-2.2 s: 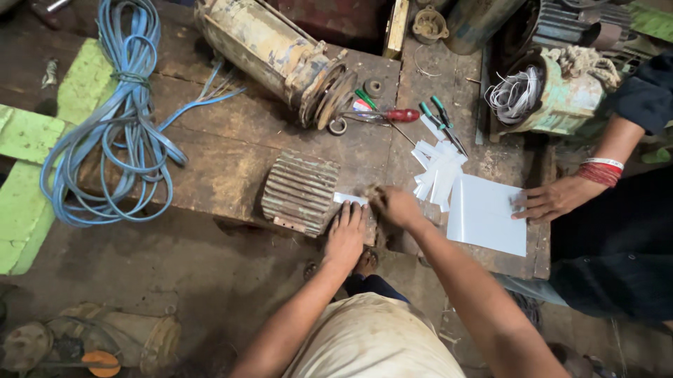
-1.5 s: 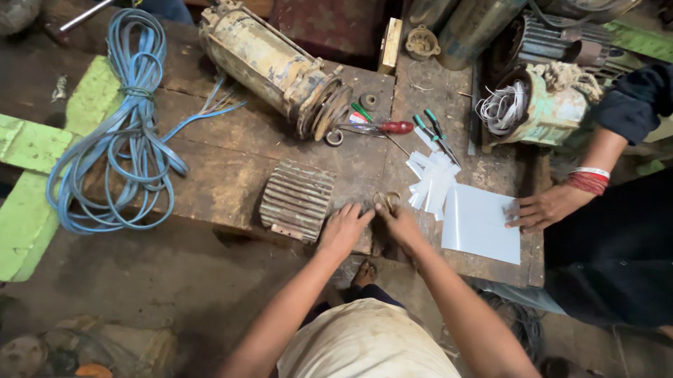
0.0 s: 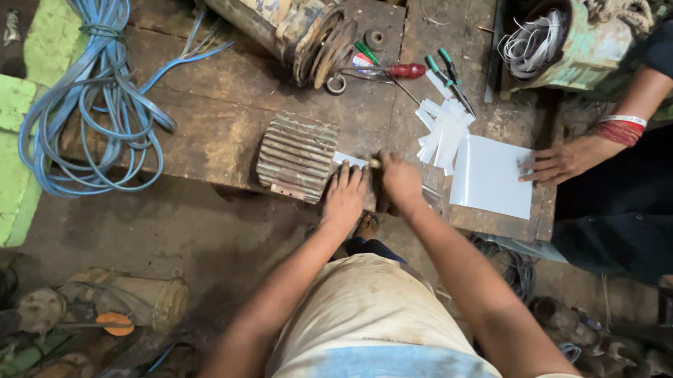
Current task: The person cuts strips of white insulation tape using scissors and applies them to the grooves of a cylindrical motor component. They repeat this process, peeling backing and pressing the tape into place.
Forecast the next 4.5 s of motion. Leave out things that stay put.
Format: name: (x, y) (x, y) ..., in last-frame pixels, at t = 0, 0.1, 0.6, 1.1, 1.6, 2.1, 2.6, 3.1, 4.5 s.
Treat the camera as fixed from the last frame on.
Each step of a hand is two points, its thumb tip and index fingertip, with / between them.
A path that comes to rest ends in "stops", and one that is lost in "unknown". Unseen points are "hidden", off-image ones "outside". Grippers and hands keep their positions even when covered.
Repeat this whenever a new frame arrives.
gold-handled scissors: (400, 177) (385, 161) (404, 176) (395, 149) (401, 158) stops
white insulation strip: (350, 161) (351, 160) (354, 159) (358, 169) (364, 181) (351, 174) (340, 168) (340, 170) hidden
left hand: (360, 186)/(367, 160) (361, 185)/(367, 159) (367, 184)/(369, 170) (378, 171)/(382, 157) (345, 204)/(338, 192) (303, 240)/(290, 229) (306, 233)/(293, 222) (297, 236)/(285, 224) (247, 149)/(248, 135)
right hand: (379, 162)/(377, 149) (373, 158)/(375, 145) (383, 163)/(380, 152) (398, 170)/(407, 147) (361, 186)/(361, 175) (335, 170)/(335, 162) (329, 168)/(336, 158) (337, 174)/(340, 163) (336, 179)/(339, 173)

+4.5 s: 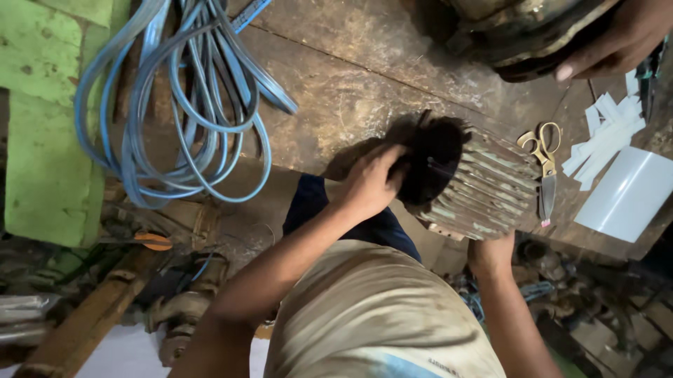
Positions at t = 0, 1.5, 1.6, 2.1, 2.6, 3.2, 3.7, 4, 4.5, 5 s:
white insulation strip: hidden (602, 222) (598, 226) (597, 246) (632, 359) outside outside outside outside (572, 363)
left hand: (402, 169)/(406, 148) (402, 236)/(393, 211) (415, 259)/(407, 239) (589, 328)/(575, 304) (646, 363)/(650, 347) outside/(648, 376) outside outside outside (604, 371)/(599, 350)
right hand: (488, 207)/(487, 195) (575, 253)/(595, 237) (573, 258)/(593, 245) (582, 270)/(596, 254) (646, 344)/(658, 340) (645, 375)/(652, 369) outside (625, 369)/(623, 358) outside (597, 353)/(603, 345)

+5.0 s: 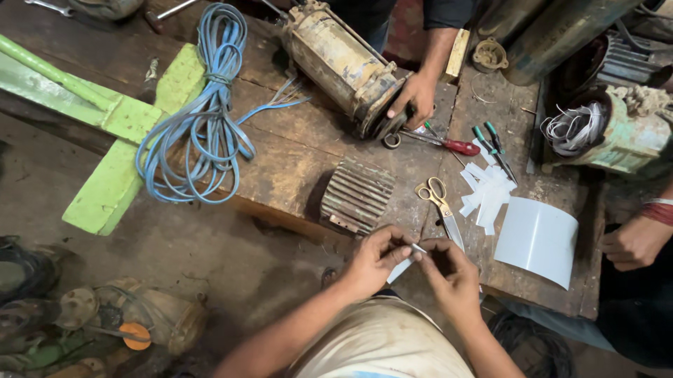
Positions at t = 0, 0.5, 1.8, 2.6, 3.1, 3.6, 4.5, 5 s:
gold-handled scissors: (445, 211) (445, 211) (423, 218) (464, 234) (442, 213) (433, 212) (460, 206) (467, 209)
white insulation strip: (403, 265) (428, 246) (403, 200) (442, 222) (399, 198) (405, 199) (415, 212) (422, 221)
left hand: (413, 253)/(413, 245) (420, 241)/(422, 234) (409, 224)/(412, 207) (440, 217)/(436, 208) (426, 211)/(425, 206) (409, 224)/(417, 206) (431, 212)/(437, 200) (412, 214)/(409, 205)
right hand: (422, 258)/(424, 252) (434, 249)/(435, 247) (421, 204)/(421, 193) (444, 222)/(443, 218) (437, 202)/(446, 199) (429, 201)/(430, 189) (456, 207)/(467, 191) (420, 227)/(425, 213)

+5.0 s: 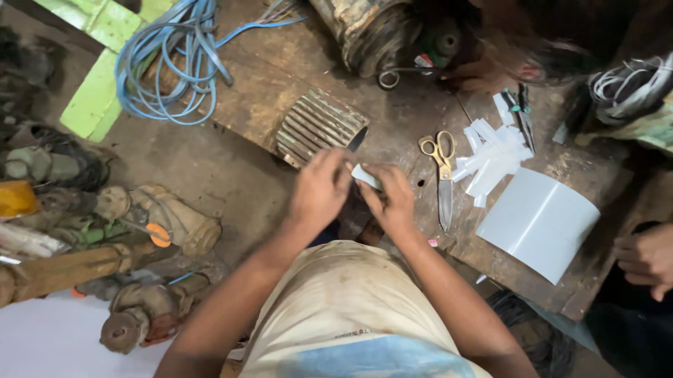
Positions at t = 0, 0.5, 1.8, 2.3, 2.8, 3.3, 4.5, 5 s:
left hand: (345, 165)/(343, 154) (320, 147)/(306, 116) (300, 129)/(292, 117) (300, 130)/(291, 118) (295, 133)/(287, 114) (269, 152)/(259, 139) (357, 46)/(372, 28) (359, 51)/(375, 29)
right hand: (363, 182)/(370, 168) (343, 159)/(346, 156) (342, 165)/(348, 157) (344, 171)/(339, 156) (461, 166)/(478, 157) (485, 167)/(489, 157) (492, 116)/(509, 116) (375, 83)/(396, 63)

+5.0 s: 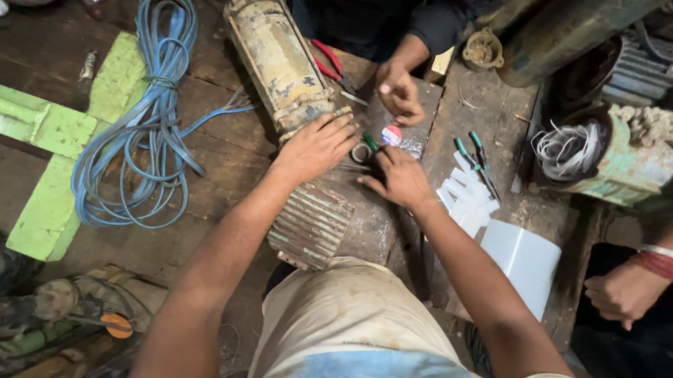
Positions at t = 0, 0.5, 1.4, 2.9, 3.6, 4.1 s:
left hand: (344, 153)/(357, 133) (347, 149)/(356, 138) (345, 146)/(354, 132) (341, 145)/(350, 135) (342, 145)/(345, 136) (344, 140)/(349, 131)
right hand: (362, 178)/(377, 157) (360, 172)/(374, 167) stops

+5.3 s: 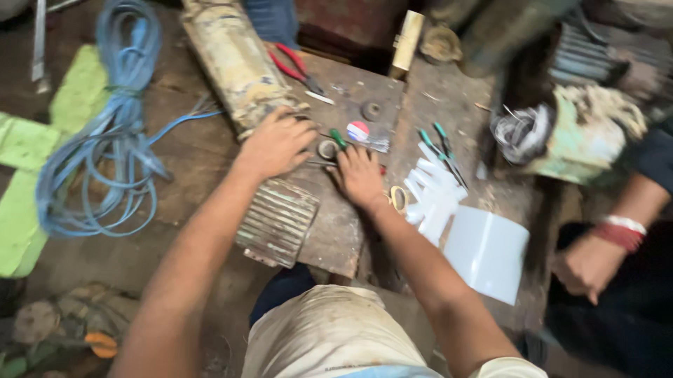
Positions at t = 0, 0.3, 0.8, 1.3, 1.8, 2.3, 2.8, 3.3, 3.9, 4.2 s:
white insulation strip: hidden hidden hidden (367, 318) (337, 323) (303, 335) (298, 344) (302, 333) (277, 349) (296, 334)
left hand: (311, 158)/(315, 134) (327, 165)/(327, 135) (327, 280)/(325, 264) (362, 308)/(360, 288) (339, 307)/(344, 297) (307, 323)/(309, 312) (288, 353)/(289, 340) (288, 347)/(295, 317) (276, 336)/(280, 330) (295, 327)/(297, 315)
right hand: (327, 170)/(338, 155) (374, 212)/(380, 200) (431, 224)/(424, 203) (382, 297)/(381, 288) (353, 327)/(354, 315) (323, 325)/(330, 321) (309, 350)/(312, 342) (317, 337)/(323, 324) (289, 358)/(293, 347) (311, 328)/(316, 322)

